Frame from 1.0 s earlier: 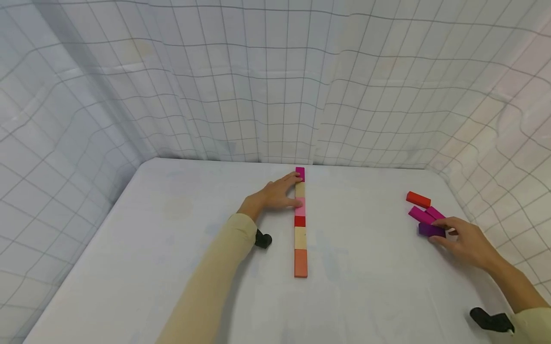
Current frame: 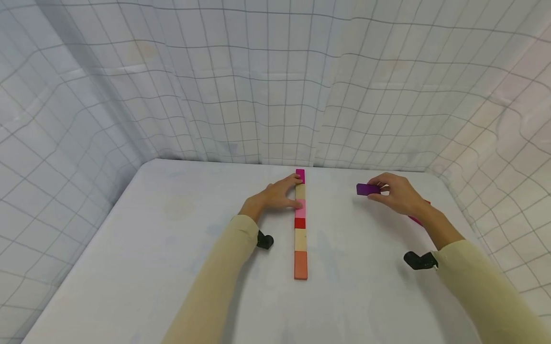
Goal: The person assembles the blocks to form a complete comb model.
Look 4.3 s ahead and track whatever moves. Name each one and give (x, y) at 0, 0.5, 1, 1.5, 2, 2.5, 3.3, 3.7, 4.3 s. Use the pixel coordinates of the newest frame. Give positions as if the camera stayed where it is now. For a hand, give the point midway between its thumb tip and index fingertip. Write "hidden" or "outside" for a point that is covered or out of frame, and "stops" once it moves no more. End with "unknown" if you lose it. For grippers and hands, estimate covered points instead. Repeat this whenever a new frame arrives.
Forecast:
purple block: (368, 189) (348, 179) (331, 173) (322, 170) (314, 173) stops
right hand: (360, 191) (340, 181) (323, 175) (314, 172) (305, 174) (305, 172) (326, 164) (344, 166) (372, 174)

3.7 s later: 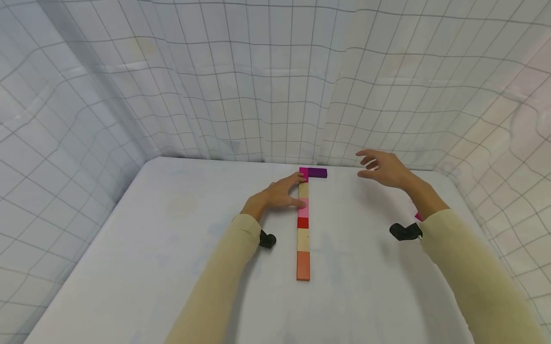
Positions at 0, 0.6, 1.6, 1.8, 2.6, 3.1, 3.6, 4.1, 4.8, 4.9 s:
magenta block: (429, 220) (429, 220) (429, 219) (429, 218) (421, 209) (394, 198) (366, 191) (339, 185) (322, 184) (321, 185)
right hand: (348, 165) (378, 173) (415, 218) (416, 218) (407, 209) (381, 200) (354, 192) (327, 185) (310, 184) (309, 184)

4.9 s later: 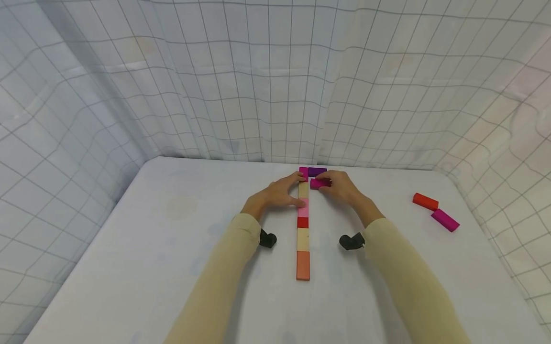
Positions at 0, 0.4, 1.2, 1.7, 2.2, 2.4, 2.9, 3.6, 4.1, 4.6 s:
right hand: (309, 184) (307, 184) (307, 184) (326, 179) (349, 180) (356, 182) (379, 184) (403, 193) (419, 202) (432, 215)

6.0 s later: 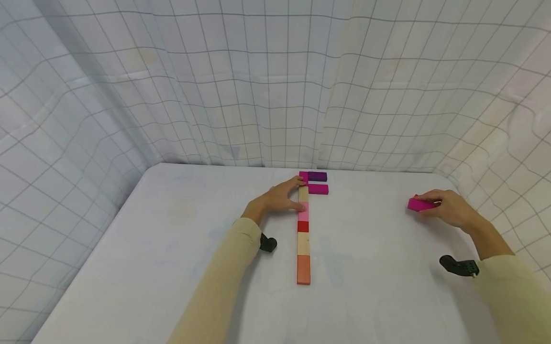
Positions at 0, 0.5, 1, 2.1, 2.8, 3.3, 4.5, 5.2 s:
magenta block: (422, 204) (387, 203) (363, 202) (324, 203) (320, 203) stops
right hand: (407, 206) (373, 204) (349, 204) (312, 203) (308, 204) (306, 204) (366, 196) (403, 197)

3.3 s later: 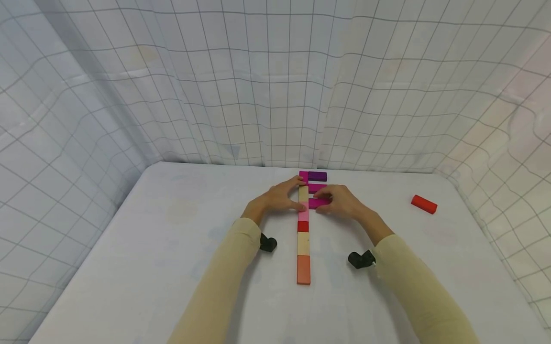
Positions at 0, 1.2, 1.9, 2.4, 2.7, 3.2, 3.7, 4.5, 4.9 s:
red block: (424, 204) (424, 204) (424, 204) (424, 204) (425, 203) (423, 205) (403, 199) (344, 207) (328, 216)
right hand: (306, 204) (366, 196) (403, 197) (413, 202) (416, 205) (415, 206) (393, 201) (336, 211) (321, 217)

